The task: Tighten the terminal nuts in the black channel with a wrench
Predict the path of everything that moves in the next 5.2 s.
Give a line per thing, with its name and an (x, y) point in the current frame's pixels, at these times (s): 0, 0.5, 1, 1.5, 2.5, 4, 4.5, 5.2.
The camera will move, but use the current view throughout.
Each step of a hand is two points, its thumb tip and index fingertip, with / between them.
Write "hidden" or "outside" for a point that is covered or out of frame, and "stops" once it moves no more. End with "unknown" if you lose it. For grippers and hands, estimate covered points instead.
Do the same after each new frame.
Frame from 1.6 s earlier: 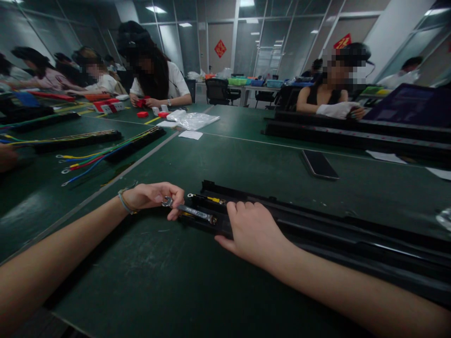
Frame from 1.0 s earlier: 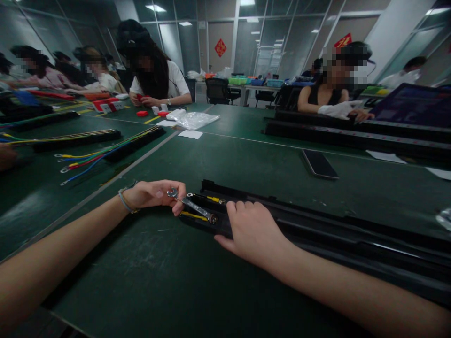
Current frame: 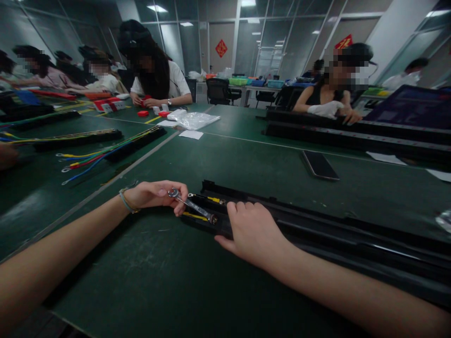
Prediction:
left hand: (167, 196)/(184, 200) (166, 199)/(181, 208) (166, 197)/(183, 203) (165, 199)/(184, 204) (175, 207)/(187, 209) (184, 207)/(186, 211) stops

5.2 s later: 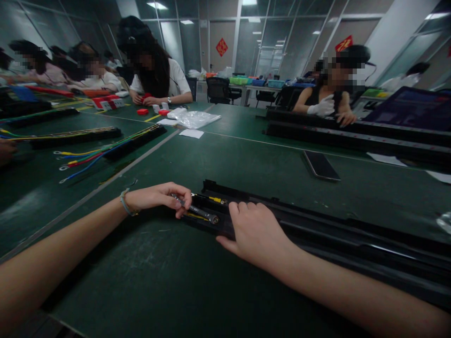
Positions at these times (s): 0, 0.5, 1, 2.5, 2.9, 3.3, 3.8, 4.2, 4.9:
left hand: (185, 208)/(188, 211) (179, 203)/(186, 201) (173, 204)/(183, 200) (166, 202)/(181, 204) (165, 199)/(190, 193) (163, 202)/(182, 204) (162, 199)/(189, 196) (162, 199)/(191, 194) (163, 202)/(184, 203)

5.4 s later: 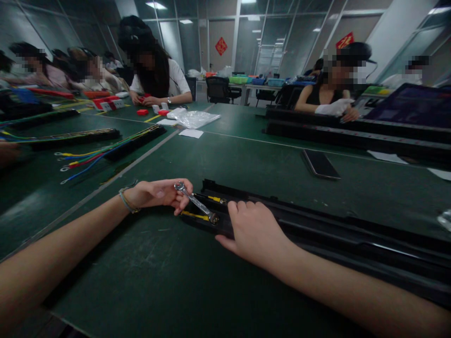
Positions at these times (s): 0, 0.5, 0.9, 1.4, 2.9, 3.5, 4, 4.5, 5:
left hand: (161, 199)/(190, 193) (162, 201)/(184, 201) (163, 200)/(185, 200) (170, 203)/(186, 202) (171, 202)/(188, 202) (169, 202)/(186, 203) (169, 202)/(186, 203) (170, 203)/(187, 205) (174, 205)/(187, 207)

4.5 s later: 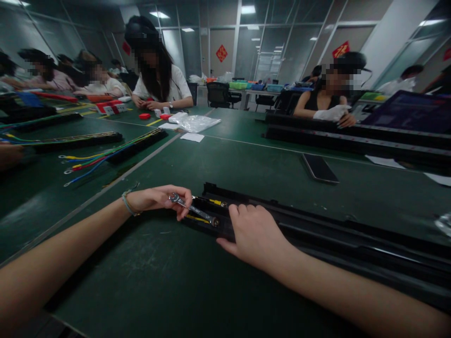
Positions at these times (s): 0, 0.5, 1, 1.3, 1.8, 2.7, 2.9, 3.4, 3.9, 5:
left hand: (173, 206)/(188, 208) (177, 208)/(189, 209) (178, 210)/(189, 211) (180, 210)/(189, 213) (183, 211)/(190, 213) (175, 205)/(188, 204) (172, 205)/(188, 205) (169, 203)/(193, 199) (168, 204)/(188, 204) (163, 202)/(177, 205)

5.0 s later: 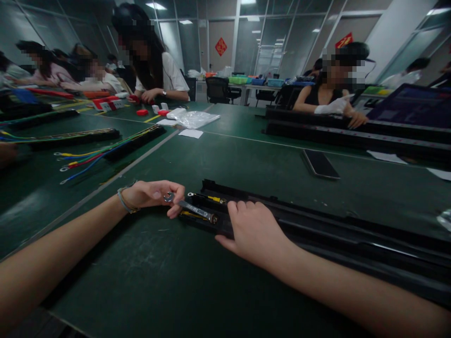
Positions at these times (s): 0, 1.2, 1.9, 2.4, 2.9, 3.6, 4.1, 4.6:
silver metal wrench: (190, 207) (192, 205) (197, 201) (190, 206) (195, 202) stops
left hand: (160, 199)/(174, 202) (159, 198)/(178, 201) (159, 198)/(191, 189) (160, 199)/(179, 201) (160, 197)/(189, 193) stops

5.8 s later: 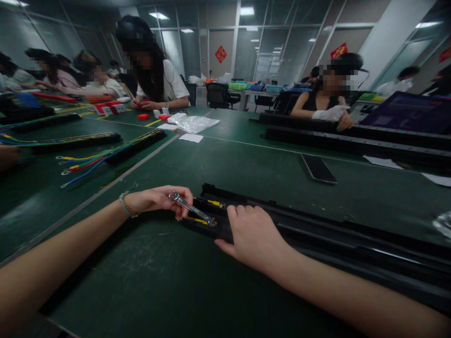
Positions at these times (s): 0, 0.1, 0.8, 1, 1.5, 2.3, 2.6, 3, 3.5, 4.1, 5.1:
left hand: (172, 207)/(191, 205) (172, 207)/(191, 206) (170, 208)/(187, 209) (168, 206)/(189, 205) (164, 205)/(189, 203) (161, 201)/(190, 196) (159, 202)/(181, 204) (159, 201)/(182, 204) (160, 201)/(188, 197) (159, 201)/(186, 199) (170, 207)/(190, 205)

